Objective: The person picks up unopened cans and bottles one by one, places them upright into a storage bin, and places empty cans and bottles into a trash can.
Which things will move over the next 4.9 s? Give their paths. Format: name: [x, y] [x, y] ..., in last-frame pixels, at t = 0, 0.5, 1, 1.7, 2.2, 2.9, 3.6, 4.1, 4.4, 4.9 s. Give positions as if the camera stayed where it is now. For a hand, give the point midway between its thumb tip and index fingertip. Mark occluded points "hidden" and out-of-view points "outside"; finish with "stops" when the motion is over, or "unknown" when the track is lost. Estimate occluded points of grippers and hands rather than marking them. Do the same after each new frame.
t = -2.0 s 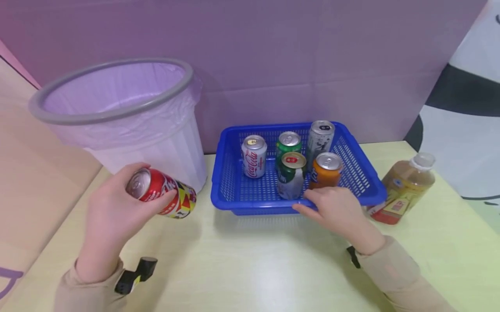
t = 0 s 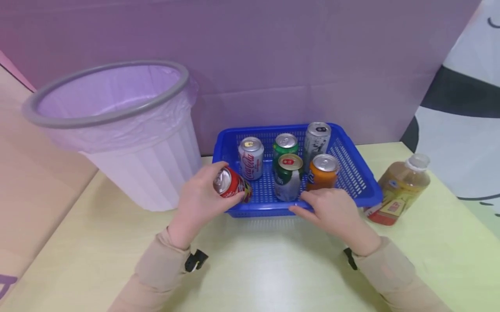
red Coca-Cola can: [233, 185] [241, 187] [247, 184] [252, 182] [253, 182] [255, 181] [256, 181] [255, 181] stops
left hand: [236, 181] [245, 183] [254, 179] [258, 176] [260, 176] [263, 174] [265, 172] [261, 170] [252, 162] [245, 177]

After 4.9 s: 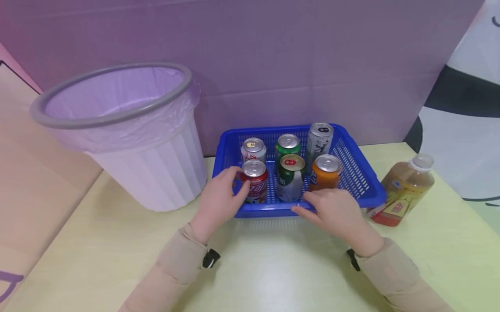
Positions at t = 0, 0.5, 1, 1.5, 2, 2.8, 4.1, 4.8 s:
left hand: [247, 178] [249, 201] [248, 202] [248, 205] [245, 207] [192, 162] [99, 114] [94, 124]

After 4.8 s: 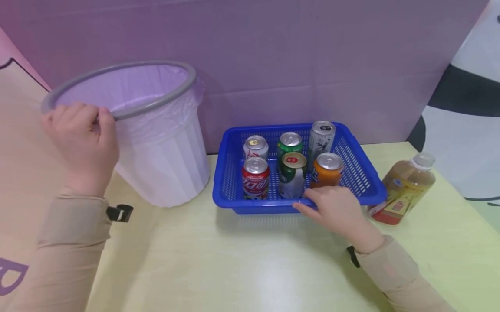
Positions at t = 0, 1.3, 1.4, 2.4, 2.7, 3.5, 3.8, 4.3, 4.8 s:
plastic iced tea bottle with yellow and red label: [404, 189] [404, 189] [404, 189] [404, 189] [403, 189] [409, 186] [409, 185] [414, 182] [412, 177]
right hand: [303, 206] [385, 152] [393, 148] [414, 165] [404, 175] [404, 173] [407, 171] [412, 169] [412, 165]

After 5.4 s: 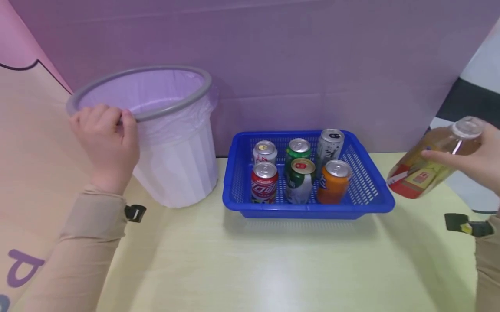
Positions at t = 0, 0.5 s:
plastic iced tea bottle with yellow and red label: [434, 159] [397, 123]
right hand: [428, 144] [409, 96]

